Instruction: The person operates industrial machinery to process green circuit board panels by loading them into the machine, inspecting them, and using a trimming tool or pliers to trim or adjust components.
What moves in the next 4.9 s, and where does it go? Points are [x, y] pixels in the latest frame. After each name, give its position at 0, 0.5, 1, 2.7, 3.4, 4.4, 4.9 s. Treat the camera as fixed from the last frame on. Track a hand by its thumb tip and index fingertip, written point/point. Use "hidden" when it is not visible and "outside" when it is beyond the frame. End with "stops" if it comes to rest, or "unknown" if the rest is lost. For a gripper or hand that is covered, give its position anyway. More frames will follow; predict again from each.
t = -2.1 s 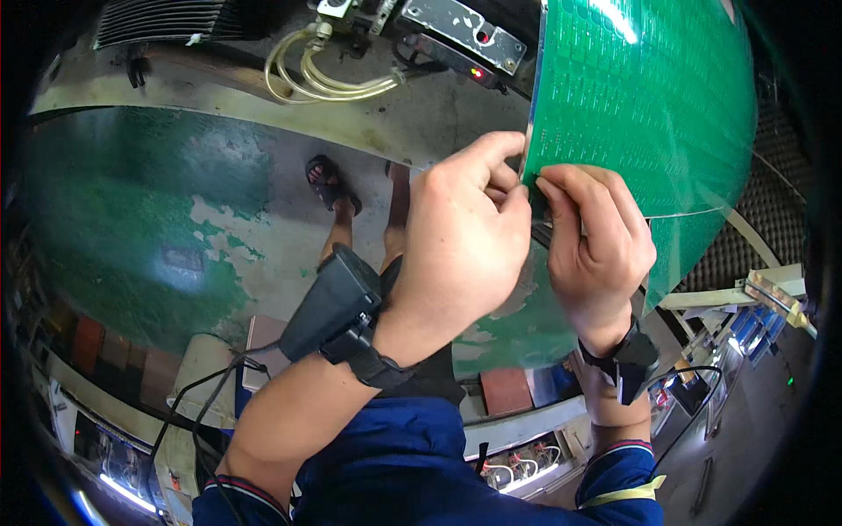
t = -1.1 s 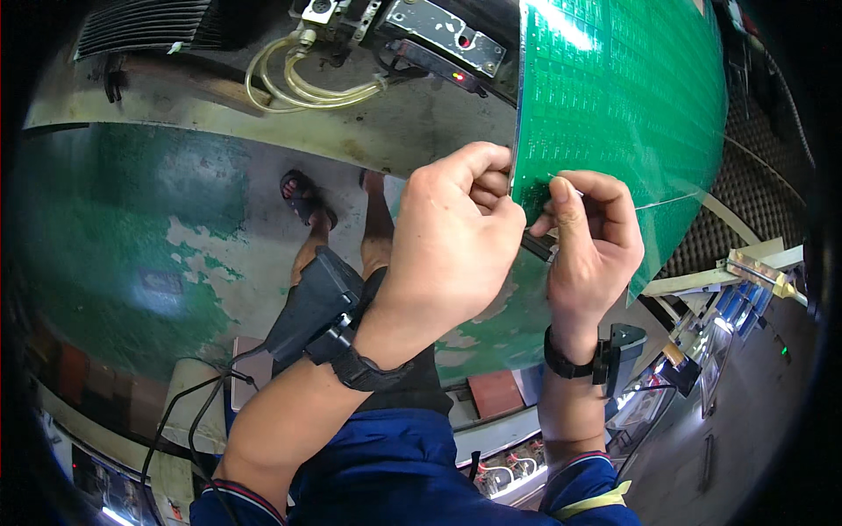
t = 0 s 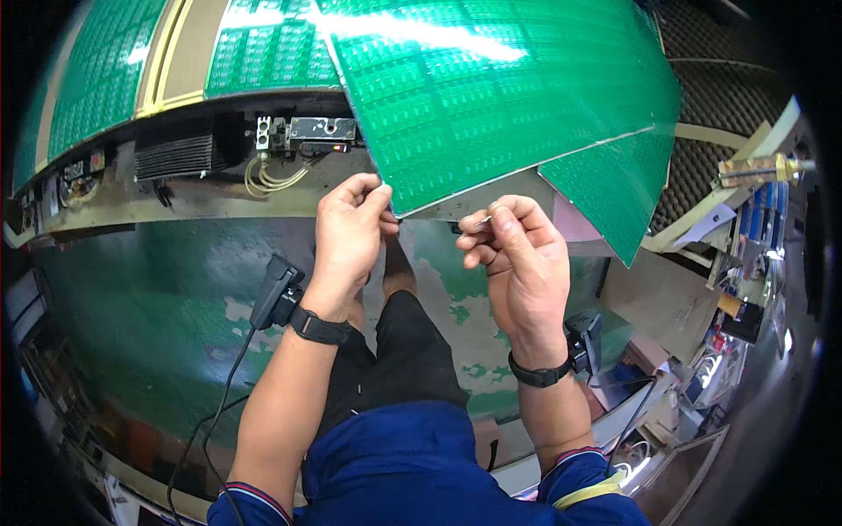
green circuit board panel: [507, 72] [521, 44] [521, 44] [521, 44] [521, 44] [590, 112] [600, 89]
green circuit board panel: [618, 184] [618, 184] [618, 184] [618, 184] [618, 184] [618, 184] [628, 117]
left hand: [389, 185]/[395, 188] [326, 280]/[316, 299] [313, 359]/[312, 367] outside [292, 444]/[294, 442] [235, 351]/[235, 348] [267, 328]/[268, 327]
right hand: [506, 211]/[493, 209] [483, 334]/[475, 330] [482, 340]/[480, 335] [522, 297]/[525, 294] [424, 205]/[417, 212] [619, 240]/[614, 246] [628, 232]/[620, 228]

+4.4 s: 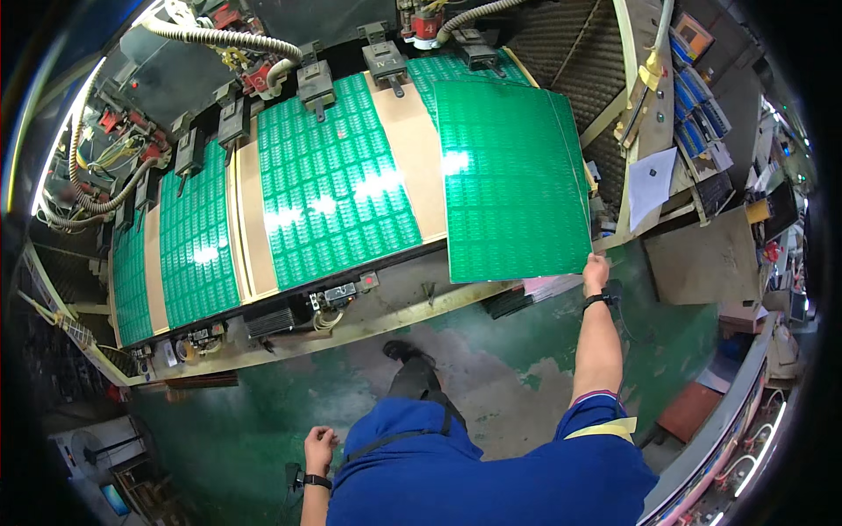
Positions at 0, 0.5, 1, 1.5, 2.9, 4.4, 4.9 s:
green circuit board panel: [510, 178] [484, 171] [460, 166] [460, 166] [460, 166] [389, 203] [388, 218]
green circuit board panel: [574, 164] [507, 177] [349, 274] stops
black tweezers: hidden hidden hidden hidden [746, 116] [408, 271] [376, 279]
small metal pin: hidden hidden hidden hidden hidden [395, 272] [366, 285]
left hand: [330, 431]/[330, 431] [346, 408]/[347, 409] [423, 407]/[417, 412] [514, 366]/[503, 362] [613, 331]/[608, 338] [339, 275]/[337, 282] [363, 297]/[359, 292]
right hand: [589, 252]/[590, 258] [559, 250]/[554, 251] [593, 345]/[597, 342] [705, 189]/[704, 193] [746, 129]/[749, 128] [405, 273]/[398, 271] [373, 285]/[371, 280]

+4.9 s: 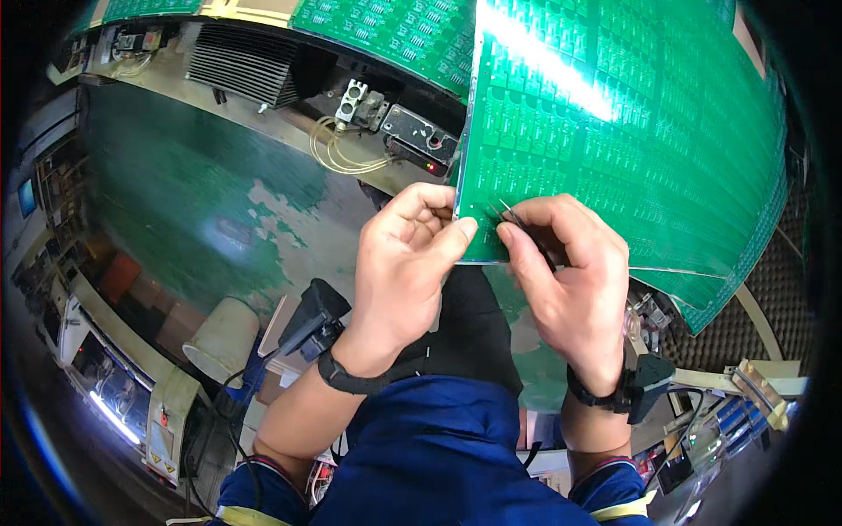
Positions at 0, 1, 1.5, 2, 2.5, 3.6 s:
green circuit board panel: [618, 125] [630, 116] [634, 123] [632, 123] [628, 124] [631, 80]
black tweezers: [533, 237] [526, 244] [522, 248] [517, 246] [510, 241] hidden
small metal pin: [499, 214] [491, 223] [487, 227] [481, 231] [476, 227] hidden
left hand: [468, 224]/[467, 199] [471, 235]/[461, 164] [471, 246]/[462, 170] [470, 245]/[460, 177] [468, 242]/[458, 175] [475, 217]/[462, 160]
right hand: [512, 235]/[521, 225] [509, 244]/[504, 248] [497, 244]/[505, 253] [490, 248]/[504, 253] [486, 244]/[498, 248] [487, 217]/[502, 217]

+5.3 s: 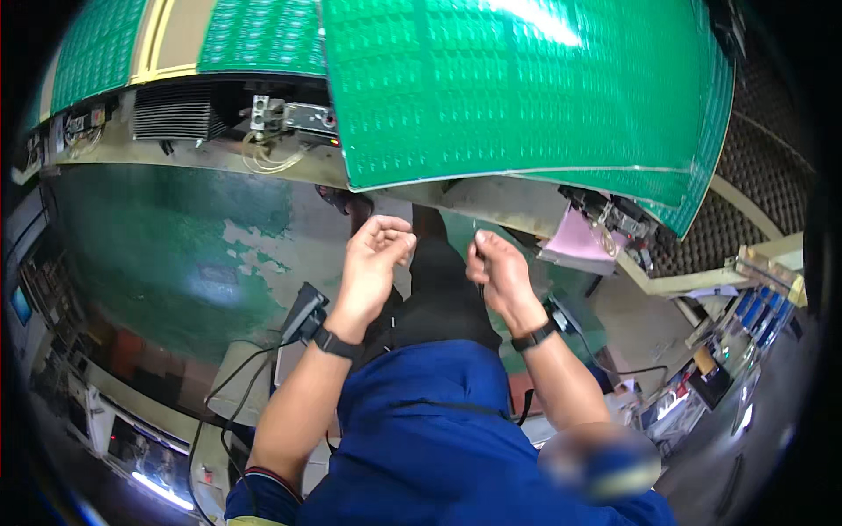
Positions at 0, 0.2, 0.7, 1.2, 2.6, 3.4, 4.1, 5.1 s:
green circuit board panel: [526, 72] [526, 72] [526, 72] [526, 72] [526, 72] [526, 68] [556, 61] [556, 61]
green circuit board panel: [631, 184] [631, 184] [631, 184] [631, 184] [631, 184] [631, 184] [421, 89] [438, 104]
black tweezers: [479, 260] [464, 248] [439, 242] [436, 251] [444, 238] [506, 261] [458, 206] [434, 187]
left hand: [414, 236]/[412, 231] [437, 239]/[438, 238] [449, 217]/[452, 221] [452, 216]/[451, 222] [453, 217]/[450, 223] [355, 189]/[371, 189] [364, 157]/[370, 138] [398, 173]/[396, 171]
right hand: [478, 236]/[475, 244] [473, 225]/[467, 230] [455, 222]/[446, 223] [455, 221]/[445, 229] [448, 224]/[440, 225] [505, 241]/[501, 245] [448, 211]/[448, 197] [417, 190]/[427, 196]

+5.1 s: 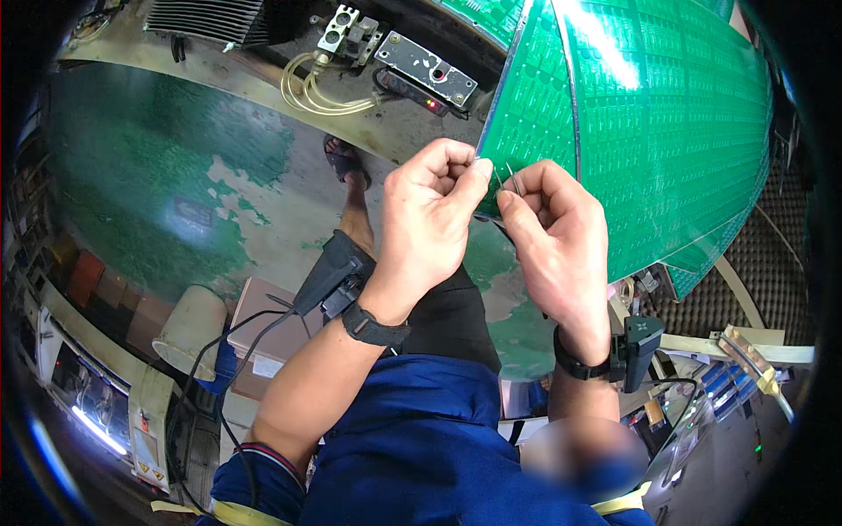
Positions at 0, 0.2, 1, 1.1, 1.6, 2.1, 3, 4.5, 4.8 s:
black tweezers: [529, 201] [526, 201] [527, 203] [543, 207] [537, 205] [512, 271] [563, 214] [555, 231] [552, 237]
left hand: [486, 168]/[483, 165] [483, 174]/[481, 161] [486, 179]/[481, 157] [488, 181]/[483, 159] [472, 186]/[470, 157] [454, 199]/[472, 196] [492, 194]/[500, 168] [482, 195]/[482, 138] [484, 195]/[486, 144]
right hand: [508, 197]/[516, 208] [507, 196]/[513, 208] [508, 211]/[511, 201] [512, 216]/[519, 191] [519, 216]/[523, 198] [526, 236]/[503, 230] [521, 187]/[538, 175] [496, 198]/[525, 187] [495, 197]/[525, 181]

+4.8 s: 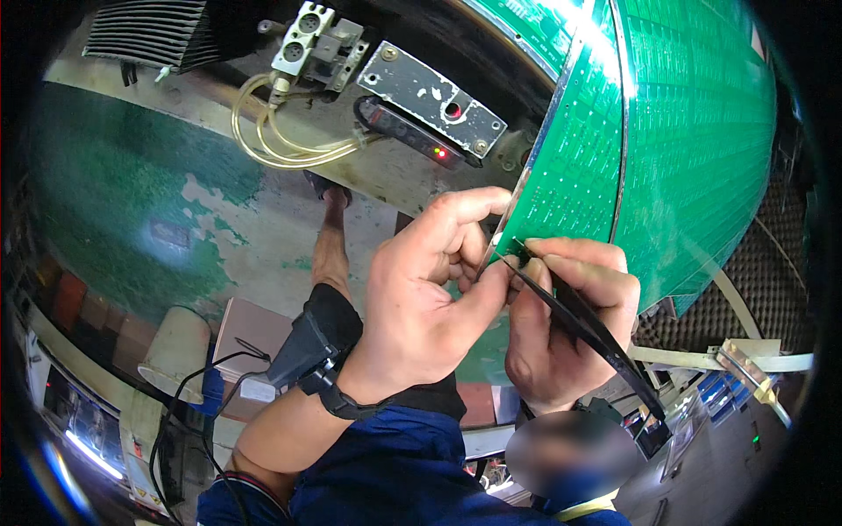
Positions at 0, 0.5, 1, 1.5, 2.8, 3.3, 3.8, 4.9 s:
green circuit board panel: [576, 151] [572, 155] [571, 164] [571, 167] [578, 160] [560, 179] [560, 188] [565, 173]
black tweezers: [585, 329] [603, 313] [577, 345] [568, 342] [585, 343] [655, 346] [624, 354] [564, 330]
left hand: [499, 263]/[503, 199] [508, 255]/[496, 236] [506, 264]/[487, 254] [498, 271]/[480, 252] [502, 271]/[505, 257] [455, 261]/[459, 225] [427, 274]/[447, 248] [484, 256]/[486, 227]
right hand: [515, 270]/[559, 262] [544, 269]/[576, 261] [527, 279]/[569, 291] [503, 274]/[559, 286] [525, 289]/[568, 289] [609, 320]/[627, 320] [581, 335]/[596, 336] [519, 276]/[550, 276]

